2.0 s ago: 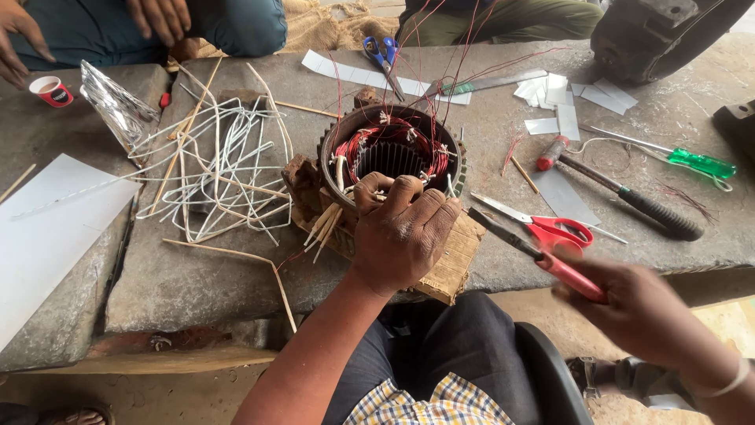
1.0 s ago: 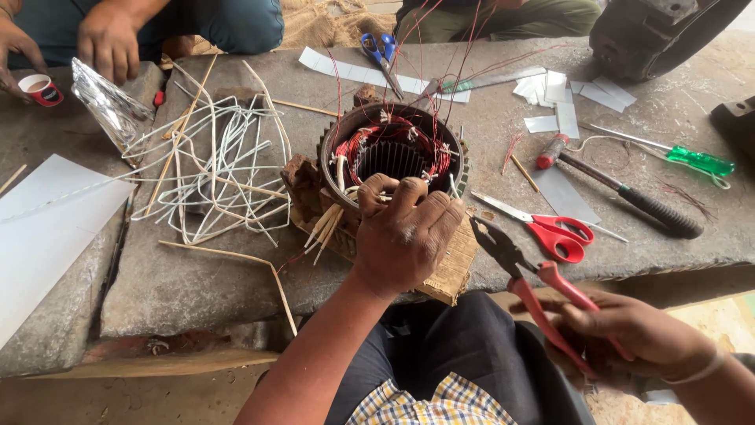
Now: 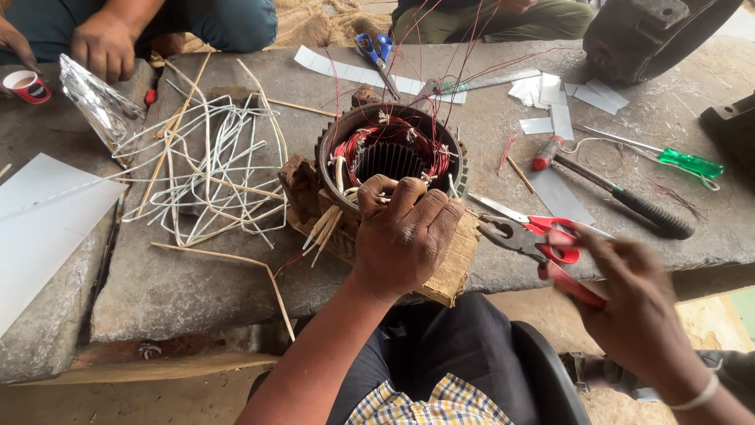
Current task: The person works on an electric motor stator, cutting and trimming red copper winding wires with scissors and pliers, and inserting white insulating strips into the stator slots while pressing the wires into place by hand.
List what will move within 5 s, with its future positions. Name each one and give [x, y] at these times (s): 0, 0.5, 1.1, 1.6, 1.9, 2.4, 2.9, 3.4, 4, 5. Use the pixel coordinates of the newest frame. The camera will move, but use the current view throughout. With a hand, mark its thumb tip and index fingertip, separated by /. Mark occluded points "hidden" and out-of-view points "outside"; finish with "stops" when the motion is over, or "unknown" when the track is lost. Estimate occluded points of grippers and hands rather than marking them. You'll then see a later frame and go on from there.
red-handled pliers: [540, 250] [537, 258] [592, 209] [545, 175] stops
red-handled scissors: [533, 224] [533, 224] [533, 224] [540, 225] [619, 256] [574, 332] [557, 288] [540, 271] [575, 241] [575, 241]
long white insulating sleeve: [596, 230] [596, 230] [596, 230] [596, 230] [596, 230] [570, 224] [598, 244] [572, 226] [522, 230] [522, 230]
short white insulating sleeve: hidden hidden hidden hidden hidden hidden hidden hidden [504, 284] [478, 211]
left hand: [455, 213]/[459, 198] [454, 212]/[461, 199] [467, 209]/[478, 195] [507, 299]/[512, 295] [536, 229]/[540, 222] [510, 221]/[506, 214] [527, 235]/[519, 232] [512, 231]/[509, 228] [501, 289]/[492, 265] [459, 215]/[473, 204]
right hand: [566, 296]/[576, 240] [555, 285]/[554, 244] [576, 244]/[597, 207] [559, 246]/[557, 231] [635, 295]/[629, 276] [588, 368]/[546, 359] [558, 316]/[523, 316] [545, 302]/[519, 304] [510, 309]/[507, 277] [482, 217]/[483, 210]

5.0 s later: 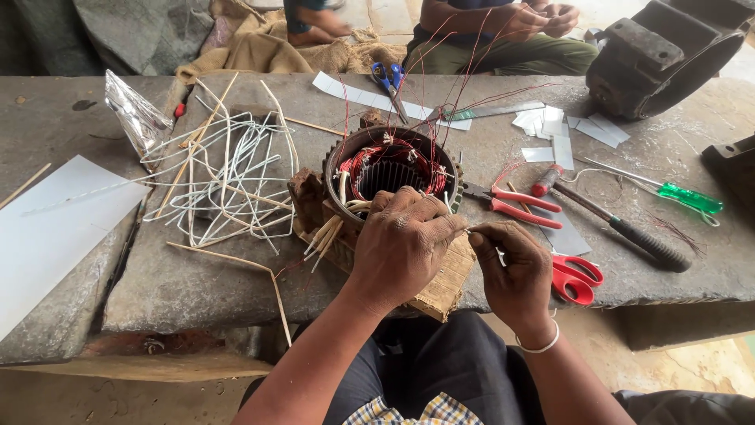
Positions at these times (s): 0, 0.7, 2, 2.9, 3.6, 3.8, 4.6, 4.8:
short white insulating sleeve: [468, 230] [466, 229] [441, 208] [415, 201] [415, 200] [420, 196] [424, 201] [427, 197]
left hand: [450, 233]/[463, 222] [446, 233]/[460, 219] [410, 215]/[422, 198] [409, 206]/[402, 202] [411, 208]/[409, 196] [417, 196]/[412, 192] [416, 208]/[416, 200] [424, 201]/[422, 195]
right hand: [473, 236]/[475, 230] [470, 237]/[475, 230] [453, 218]/[440, 205] [427, 204]/[423, 194] [424, 204]/[429, 195] [427, 198]/[429, 185] [441, 206]/[440, 201] [439, 203]/[440, 198]

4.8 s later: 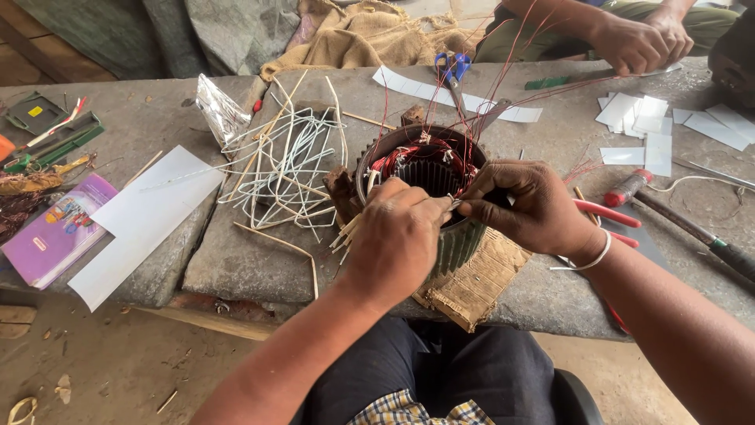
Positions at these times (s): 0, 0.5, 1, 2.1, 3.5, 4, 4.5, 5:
motor stator with red windings: [422, 189] [422, 189] [422, 189] [422, 189] [423, 190] [423, 193] [412, 200] [408, 204]
short white insulating sleeve: [454, 204] [462, 212] [467, 202] [464, 202] [437, 204] [438, 209] [438, 209] hidden
left hand: [448, 209]/[448, 202] [452, 207]/[458, 213] [459, 200]/[453, 205] [461, 198]/[447, 222] [399, 221]/[397, 225] [413, 200]/[406, 159] [334, 188]/[341, 151] [340, 114]/[350, 98]
right hand: [468, 212]/[471, 206] [470, 212]/[474, 202] [471, 203]/[473, 198] [478, 206]/[476, 198] [427, 267]/[430, 212] [489, 82]/[431, 100] [479, 133]/[446, 134] [474, 224]/[471, 198]

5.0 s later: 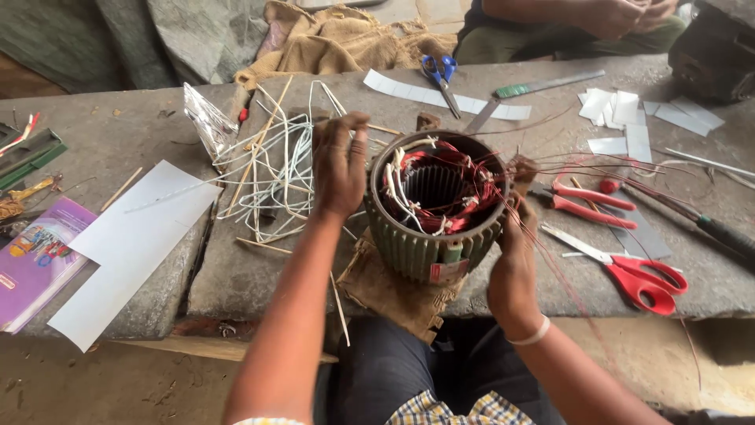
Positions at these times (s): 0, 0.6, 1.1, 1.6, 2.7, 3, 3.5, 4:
red copper lead wires: [531, 218] [526, 220] [463, 195] [443, 215] [432, 191] [476, 194] [472, 218] [464, 267]
left hand: [366, 117]/[372, 101] [387, 142]/[396, 142] [452, 205]/[443, 196] [428, 288]/[446, 289] [463, 196]/[440, 187] [453, 178]/[442, 175] [479, 276]/[487, 258] [445, 278]/[462, 261]
right hand: [504, 217]/[495, 193] [477, 205]/[481, 198] [467, 174]/[468, 171] [467, 201]/[450, 183] [474, 183]/[477, 169] [497, 185]/[493, 183] [536, 161]/[536, 162] [487, 263]/[484, 233]

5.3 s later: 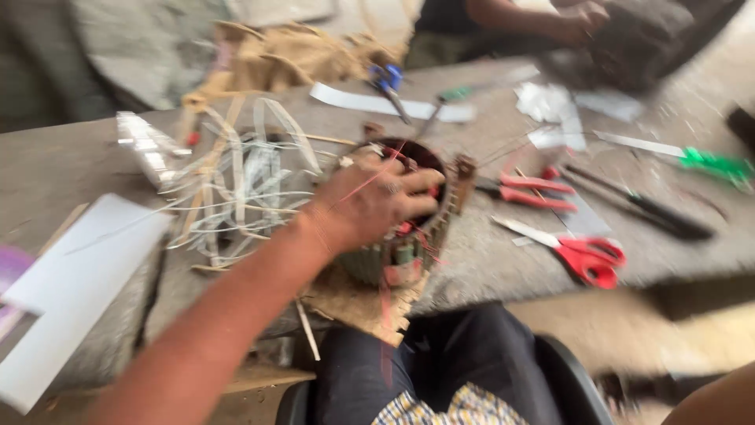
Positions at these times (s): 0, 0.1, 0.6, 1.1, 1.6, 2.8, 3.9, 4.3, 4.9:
long white insulating sleeve: [525, 242] [525, 242] [525, 242] [525, 242] [576, 199] [414, 201] [514, 331] [512, 319] [538, 317]
left hand: [402, 199]/[430, 197] [405, 194]/[433, 190] [214, 67]/[229, 75] [132, 269]/[146, 264] [258, 299]/[258, 288] [381, 225]/[380, 217] [510, 334]/[499, 304] [493, 328]/[491, 310] [531, 325]/[537, 300]

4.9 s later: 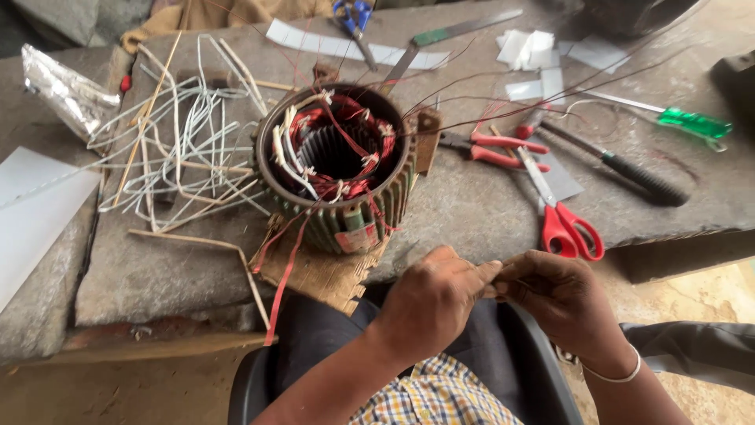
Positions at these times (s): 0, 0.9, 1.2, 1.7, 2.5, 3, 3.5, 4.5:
red-handled scissors: [554, 210] [566, 211] [571, 290] [521, 275] [561, 289] [564, 291] [571, 278] hidden
long white insulating sleeve: [493, 284] [499, 228] [497, 229] [504, 240] [493, 207] [495, 210] [510, 253] [297, 286]
red copper lead wires: [287, 266] [287, 266] [287, 266] [287, 266] [287, 266] [287, 266] [287, 266] [286, 221]
left hand: [488, 290]/[496, 265] [499, 235]/[503, 230] [503, 233]/[503, 225] [507, 240]/[501, 237] [476, 194]/[480, 194] [473, 199]/[477, 197] [496, 243]/[503, 247] [306, 303]/[313, 294]
right hand: [507, 289]/[502, 280] [569, 249]/[590, 248] [583, 322]/[556, 295] [510, 310]/[502, 299] [591, 332]/[509, 341] [598, 333]/[513, 344] [617, 324]/[524, 336] [331, 182]/[311, 164]

